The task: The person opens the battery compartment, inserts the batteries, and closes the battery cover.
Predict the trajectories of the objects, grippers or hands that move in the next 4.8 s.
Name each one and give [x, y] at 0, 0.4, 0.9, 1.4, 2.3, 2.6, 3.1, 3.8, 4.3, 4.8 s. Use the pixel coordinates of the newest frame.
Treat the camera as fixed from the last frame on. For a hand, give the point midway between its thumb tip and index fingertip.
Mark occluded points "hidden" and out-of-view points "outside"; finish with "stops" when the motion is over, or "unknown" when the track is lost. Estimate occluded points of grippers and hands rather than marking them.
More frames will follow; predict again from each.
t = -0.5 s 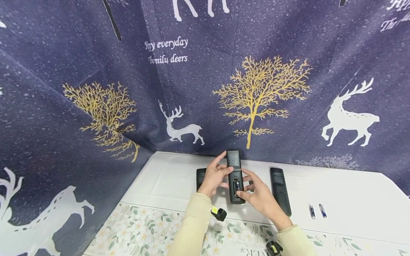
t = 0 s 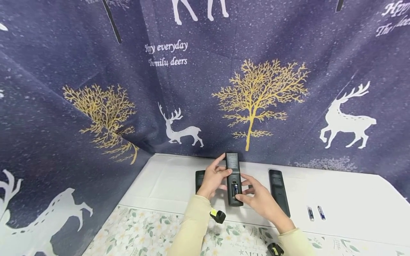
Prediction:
blue and silver battery: hidden [259, 204] [259, 204] [258, 202] [257, 200] [255, 194] [249, 187] [243, 187] [238, 190] [236, 192]
right hand: [239, 185] [248, 189] [255, 199] [259, 205] [255, 201] [254, 193] [248, 185] [242, 183] [238, 183] [235, 186]

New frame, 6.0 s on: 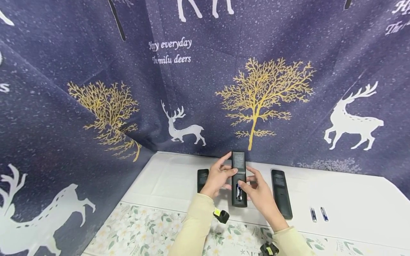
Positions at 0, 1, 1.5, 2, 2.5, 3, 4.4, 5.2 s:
right hand: [243, 173] [244, 175] [247, 175] [254, 178] [252, 185] [253, 186] [254, 184] [253, 178]

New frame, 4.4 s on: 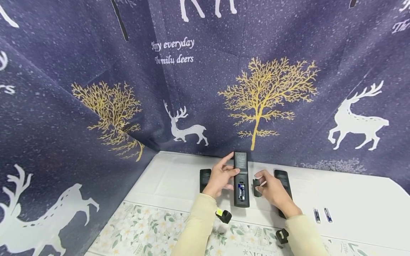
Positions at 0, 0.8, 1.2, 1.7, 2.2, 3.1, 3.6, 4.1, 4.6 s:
black battery cover: [257, 187] [255, 183] [251, 184] [242, 189] stops
right hand: [256, 184] [255, 179] [251, 179] [242, 185] [240, 187] [242, 179] [245, 173] stops

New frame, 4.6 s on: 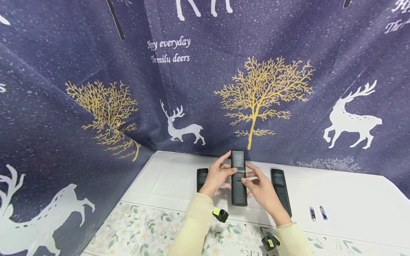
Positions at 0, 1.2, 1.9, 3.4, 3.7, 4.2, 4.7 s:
black remote with grey label: [239, 178] [241, 189] [243, 191] [244, 192] [246, 189] stops
black battery cover: [240, 191] [241, 200] [241, 202] [242, 203] [241, 203] hidden hidden
left hand: [233, 160] [237, 174] [237, 179] [237, 178] [243, 172] [262, 171] [277, 177]
right hand: [244, 172] [244, 185] [243, 189] [242, 190] [248, 189] [267, 188] [284, 190]

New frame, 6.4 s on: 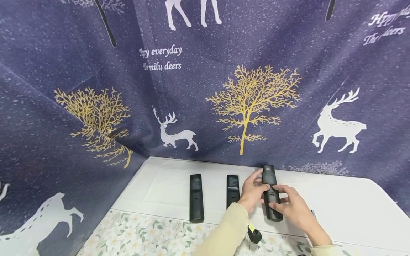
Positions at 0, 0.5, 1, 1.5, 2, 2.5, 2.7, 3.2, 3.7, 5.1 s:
black battery cover: [273, 204] [269, 203] [268, 204] [269, 204] [270, 204] [269, 202] [269, 202] [272, 201] [282, 200] [283, 211]
right hand: [272, 197] [269, 201] [268, 202] [268, 203] [269, 202] [269, 199] [269, 199] [273, 195] [283, 194] [284, 207]

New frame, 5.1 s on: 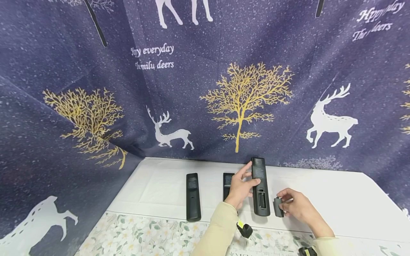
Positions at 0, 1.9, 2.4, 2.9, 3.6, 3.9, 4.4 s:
blue and silver battery: [299, 214] [299, 214] hidden hidden [277, 193] [271, 193] [264, 195]
right hand: [279, 203] [298, 207] unknown

